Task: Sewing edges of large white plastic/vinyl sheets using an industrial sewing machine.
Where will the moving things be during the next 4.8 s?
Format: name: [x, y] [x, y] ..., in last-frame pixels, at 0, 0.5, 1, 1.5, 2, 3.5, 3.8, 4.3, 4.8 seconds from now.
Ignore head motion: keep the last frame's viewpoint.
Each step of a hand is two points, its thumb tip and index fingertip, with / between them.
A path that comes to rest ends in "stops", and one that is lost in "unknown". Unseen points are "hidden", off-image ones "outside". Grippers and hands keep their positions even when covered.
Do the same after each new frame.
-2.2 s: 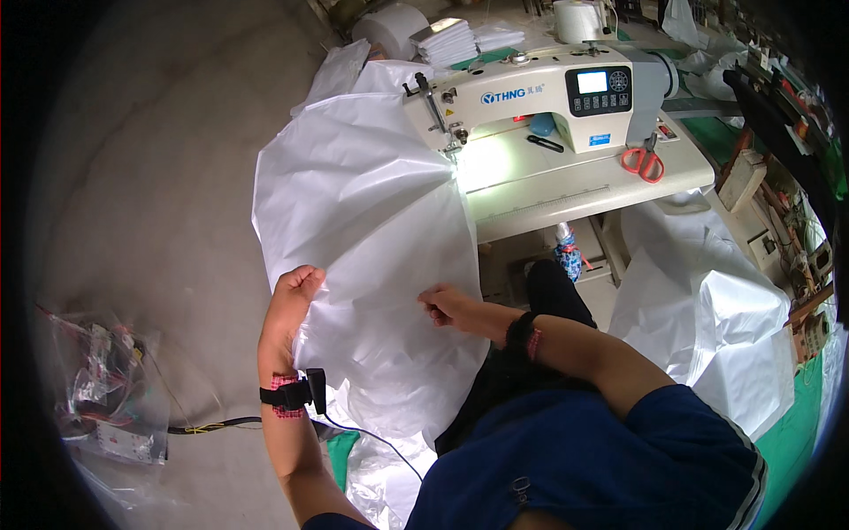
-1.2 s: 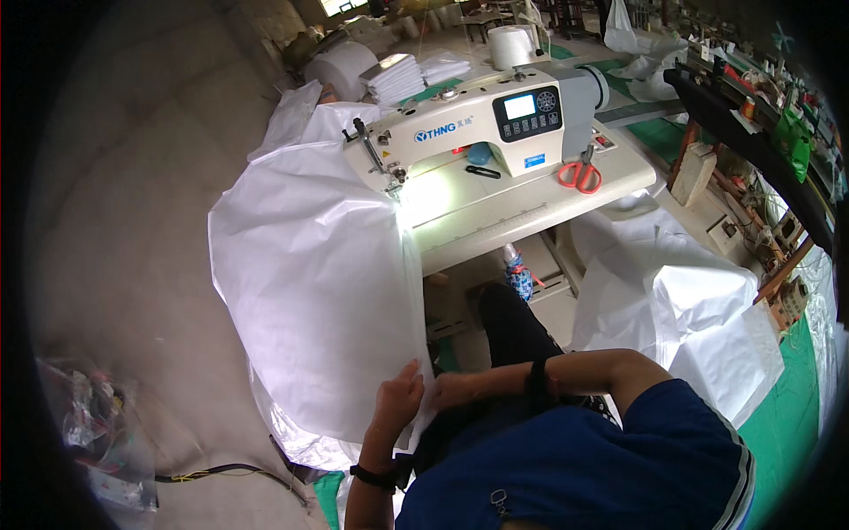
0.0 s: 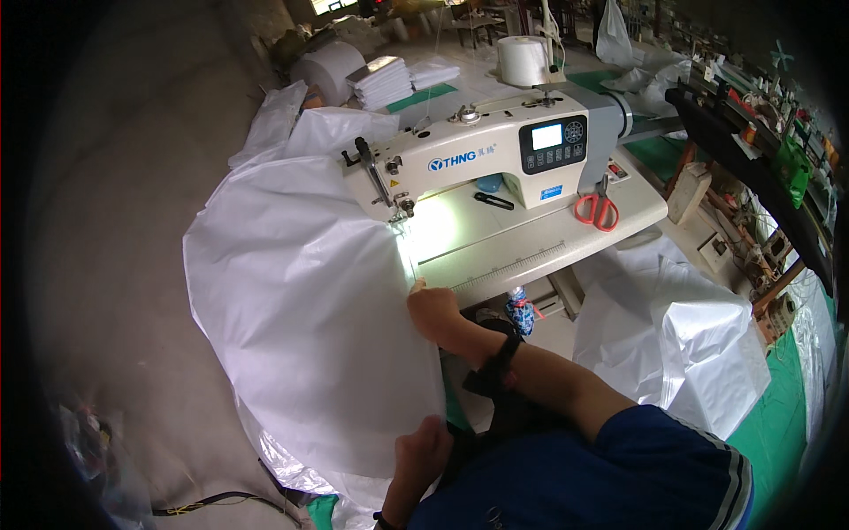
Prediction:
large white plastic sheet with clear lining: [316, 318] [316, 301] [314, 293] [314, 294] [306, 290] [291, 262] [288, 297] [286, 308] [303, 307]
left hand: [445, 430]/[439, 432] [447, 386]/[443, 386] [385, 361]/[379, 352] [315, 333]/[309, 305] [328, 353]/[316, 338] [268, 364]/[266, 355] [354, 373]/[334, 354] [333, 377]/[330, 365] [367, 349]/[354, 331]
right hand: [425, 304]/[426, 283] [431, 315]/[429, 284] [429, 308]/[428, 280] [411, 269]/[413, 269] [413, 350]/[408, 344] [356, 403]/[342, 378] [336, 405]/[331, 399] [401, 428]/[401, 433] [375, 379]/[382, 381]

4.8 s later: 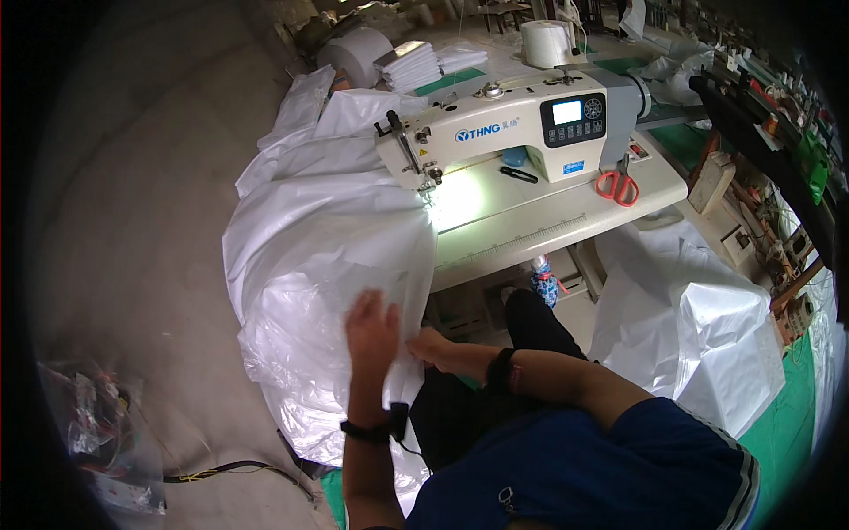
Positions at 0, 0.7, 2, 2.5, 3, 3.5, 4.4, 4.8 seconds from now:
large white plastic sheet with clear lining: [332, 272] [334, 281] [352, 264] [351, 262] [343, 264] [349, 260] [356, 243] [351, 230]
left hand: [392, 310]/[381, 293] [333, 300]/[319, 287] [435, 282]/[436, 280] [445, 262]/[449, 267] [451, 263]/[454, 269] [361, 288]/[348, 269] [351, 260]/[355, 243] [330, 291]/[323, 273]
right hand: [398, 343]/[405, 346] [413, 340]/[400, 325] [465, 314]/[466, 292] [465, 317]/[464, 293] [437, 233]/[444, 231] [452, 271]/[453, 242] [442, 272]/[448, 260] [410, 336]/[419, 335]

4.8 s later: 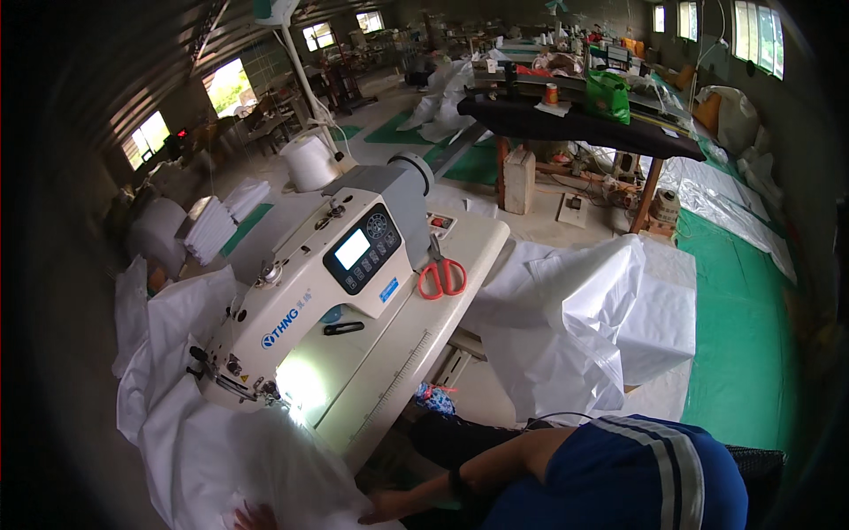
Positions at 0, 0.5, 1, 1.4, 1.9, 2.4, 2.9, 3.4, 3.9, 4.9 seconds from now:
large white plastic sheet with clear lining: [239, 457] [265, 459] [237, 453] [235, 451] [245, 461] [245, 456] [243, 457] [244, 455] [246, 458] [277, 505]
left hand: [266, 516]/[247, 504] [240, 489]/[233, 489] [278, 499]/[261, 497] [276, 496]/[258, 491] [277, 496]/[259, 493] [278, 496]/[259, 493] [275, 496]/[257, 491] [276, 497]/[257, 491] [276, 494]/[258, 489] [272, 524]/[258, 516]
right hand: [363, 520]/[368, 510] [456, 527]/[444, 522] [460, 338]/[462, 331] [365, 362]/[373, 357] [373, 354]/[378, 349] [372, 352]/[376, 347] [370, 352]/[375, 346] [371, 351]/[375, 346] [386, 514]/[384, 503] [406, 493]/[404, 497]

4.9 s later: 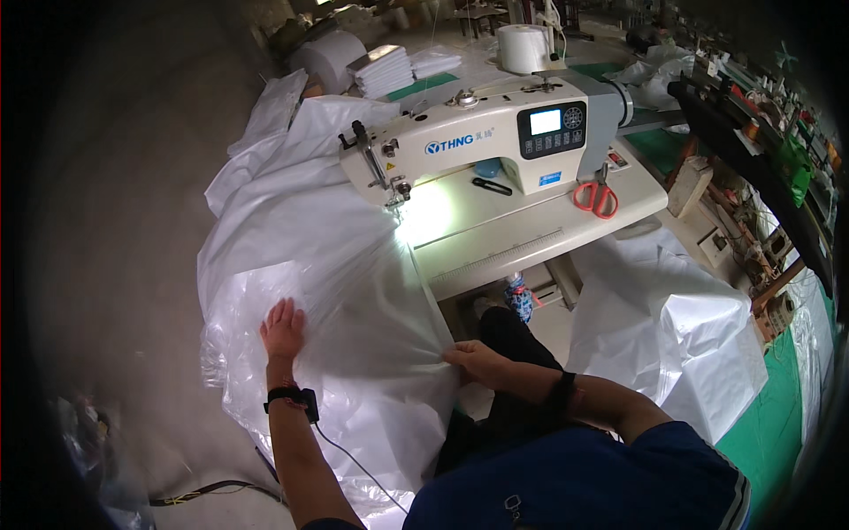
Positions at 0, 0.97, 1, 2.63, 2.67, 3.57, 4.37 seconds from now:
large white plastic sheet with clear lining: [322, 298] [311, 294] [308, 294] [317, 302] [316, 302] [316, 297] [319, 277]
left hand: [301, 316]/[294, 302] [346, 306]/[338, 308] [354, 319]/[350, 317] [182, 446]/[184, 441] [183, 450]/[185, 449] [223, 414]/[212, 411] [283, 299]/[268, 289]
right hand: [442, 355]/[435, 359] [386, 256]/[382, 266] [381, 256]/[376, 266] [432, 407]/[413, 401] [430, 398]/[413, 391] [442, 435]/[431, 441] [440, 399]/[443, 411]

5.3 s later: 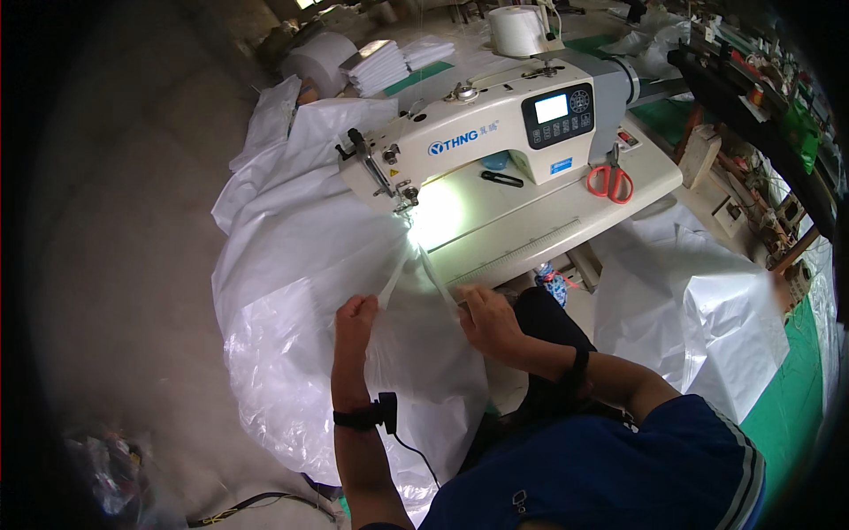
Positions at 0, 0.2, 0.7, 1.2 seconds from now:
left hand: [374, 300]/[377, 305] [363, 283]/[370, 291] [357, 314]/[347, 311] [320, 315]/[316, 317]
right hand: [464, 308]/[466, 294] [410, 294]/[413, 288] [424, 286]/[421, 298] [413, 312]/[414, 320]

